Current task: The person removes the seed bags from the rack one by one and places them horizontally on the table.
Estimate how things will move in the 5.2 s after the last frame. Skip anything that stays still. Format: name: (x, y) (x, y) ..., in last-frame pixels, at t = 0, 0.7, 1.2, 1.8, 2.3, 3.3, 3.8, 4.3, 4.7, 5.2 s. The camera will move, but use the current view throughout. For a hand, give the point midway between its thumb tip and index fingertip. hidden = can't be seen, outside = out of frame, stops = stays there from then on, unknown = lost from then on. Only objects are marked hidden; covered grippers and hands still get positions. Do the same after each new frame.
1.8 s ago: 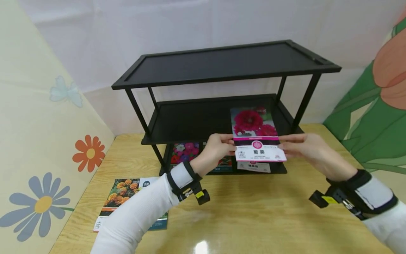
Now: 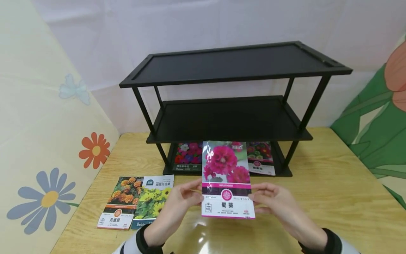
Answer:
pink hollyhock seed bag: (226, 179) (214, 185) (204, 189) (197, 195) (191, 201) (188, 201) stops
left hand: (212, 188) (200, 194) (193, 199) (186, 205) (180, 211) (178, 210) (177, 209) (177, 208) (177, 198) (182, 183)
right hand: (259, 192) (243, 197) (232, 201) (222, 207) (215, 212) (211, 212) (209, 212) (211, 212) (212, 206) (211, 188)

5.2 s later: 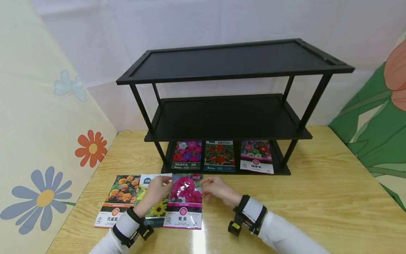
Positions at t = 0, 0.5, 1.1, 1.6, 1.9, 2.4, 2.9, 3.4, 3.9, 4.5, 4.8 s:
purple and pink morning glory seed bag: (187, 151) (187, 151) (187, 151) (188, 151) (189, 151) (189, 152) (193, 152) (197, 153) (204, 157) (209, 169) (213, 175)
left hand: (181, 182) (182, 164) (182, 161) (182, 164) (182, 163) (185, 165) (188, 165) (192, 166) (195, 171) (201, 182) (204, 189)
right hand: (210, 187) (207, 167) (208, 160) (208, 160) (211, 160) (212, 162) (217, 163) (222, 167) (228, 174) (236, 184) (241, 191)

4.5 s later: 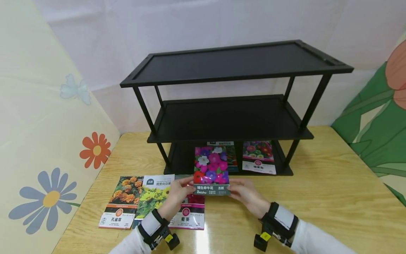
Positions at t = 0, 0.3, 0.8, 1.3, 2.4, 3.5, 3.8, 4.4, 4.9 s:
purple and pink morning glory seed bag: (211, 169) (215, 176) (220, 184) (222, 193) (224, 201) stops
left hand: (203, 183) (206, 189) (211, 198) (213, 207) (215, 217) (215, 218) (214, 212) (218, 195) (219, 176)
right hand: (238, 185) (243, 191) (246, 203) (250, 211) (252, 218) (252, 220) (254, 219) (247, 194) (243, 172)

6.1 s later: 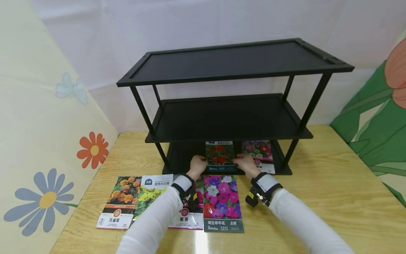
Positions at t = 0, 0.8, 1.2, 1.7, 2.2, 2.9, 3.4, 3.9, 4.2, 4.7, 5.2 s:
red balsam flower seed bag with teal band: (221, 155) (221, 156) (224, 157) (231, 161) (241, 168) (254, 184) (258, 190) (259, 198) (260, 201) stops
left hand: (214, 159) (216, 161) (218, 164) (225, 169) (232, 178) (244, 195) (248, 201) (250, 209) stops
right hand: (243, 158) (243, 160) (249, 163) (258, 167) (270, 177) (285, 195) (289, 200) (291, 208) (291, 211) stops

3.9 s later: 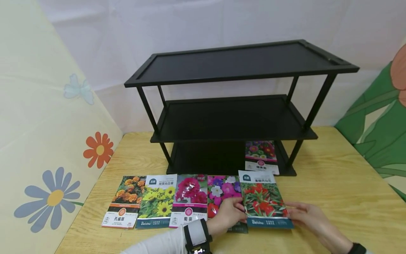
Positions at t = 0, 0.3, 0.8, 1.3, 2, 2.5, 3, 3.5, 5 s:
left hand: (254, 209) (255, 211) (256, 212) (255, 212) (256, 213) (258, 202) (259, 188) (254, 170) (252, 162)
right hand: (295, 209) (296, 212) (295, 213) (295, 213) (297, 215) (294, 206) (289, 189) (291, 175) (288, 164)

